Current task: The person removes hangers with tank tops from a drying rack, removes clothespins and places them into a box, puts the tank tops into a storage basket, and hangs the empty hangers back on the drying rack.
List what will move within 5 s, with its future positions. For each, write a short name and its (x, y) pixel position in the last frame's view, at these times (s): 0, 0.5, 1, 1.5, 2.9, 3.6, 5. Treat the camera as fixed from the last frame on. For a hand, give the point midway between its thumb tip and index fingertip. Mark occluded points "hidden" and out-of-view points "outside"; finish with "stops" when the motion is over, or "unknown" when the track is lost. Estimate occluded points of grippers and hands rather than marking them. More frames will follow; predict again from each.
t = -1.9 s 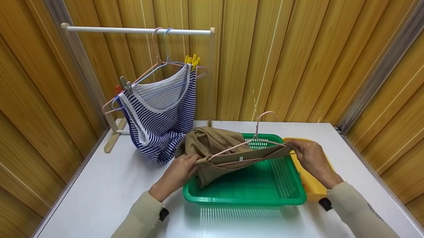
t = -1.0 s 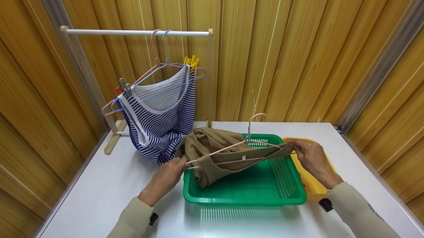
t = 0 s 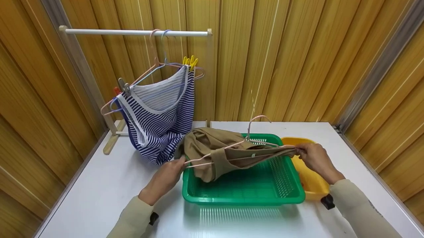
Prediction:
left hand: (189, 169) (189, 169) (190, 169) (197, 160) (226, 156) (221, 156) (197, 152)

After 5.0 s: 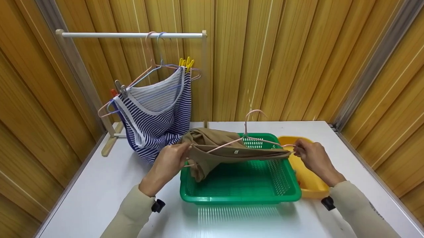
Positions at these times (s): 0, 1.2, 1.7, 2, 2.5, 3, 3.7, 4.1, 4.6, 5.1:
pink hanger: (243, 141) (242, 142) (242, 141) (239, 141) (238, 142) (236, 142) (223, 136) (217, 131) (208, 124) (193, 112)
left hand: (194, 153) (178, 169) (184, 164) (194, 159) (198, 161) (193, 161) (181, 156) (176, 153) (167, 150) (155, 145)
right hand: (299, 151) (296, 153) (295, 154) (293, 155) (290, 155) (285, 156) (285, 160) stops

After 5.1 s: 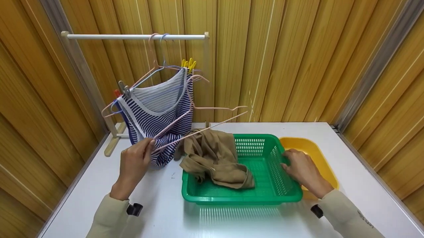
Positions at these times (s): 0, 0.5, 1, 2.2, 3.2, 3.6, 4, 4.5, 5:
pink hanger: (195, 112) (182, 102) (166, 94) (151, 90) (176, 72) (177, 68) (181, 70) stops
left hand: (158, 145) (146, 140) (136, 138) (125, 134) (151, 108) (154, 104) (159, 103) (159, 104) (166, 104)

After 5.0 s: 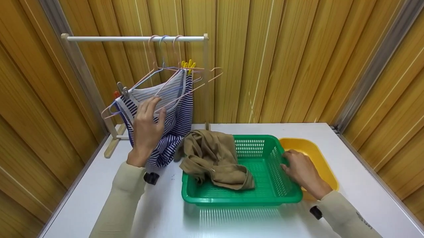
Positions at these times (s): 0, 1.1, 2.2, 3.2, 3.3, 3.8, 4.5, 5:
left hand: (166, 105) (190, 148) (193, 142) (212, 143) (215, 153) (206, 151) (196, 142) (197, 140)

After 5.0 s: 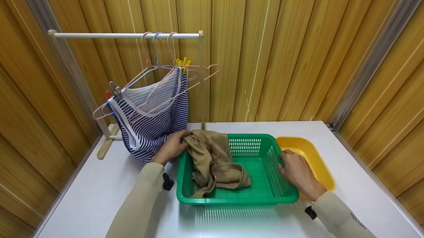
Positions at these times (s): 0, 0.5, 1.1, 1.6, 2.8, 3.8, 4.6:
brown tank top: (213, 163) (212, 162) (210, 156) (217, 159) (221, 173) (217, 172) (217, 172)
left hand: (193, 140) (187, 136) (193, 121) (217, 128) (219, 172) (181, 131) (119, 97)

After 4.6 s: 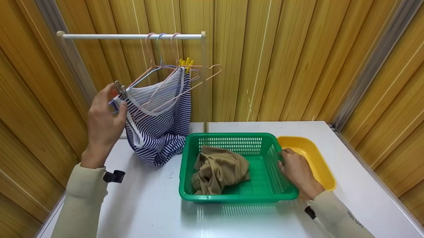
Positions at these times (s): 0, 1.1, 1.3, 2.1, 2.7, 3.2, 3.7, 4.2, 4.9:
light blue hanger: (161, 67) (162, 67) (162, 67) (164, 67) (163, 68) (163, 68) (159, 63) (153, 60) (155, 69)
left hand: (124, 95) (141, 100) (141, 100) (142, 102) (140, 102) (139, 104) (135, 102) (133, 106) (135, 115)

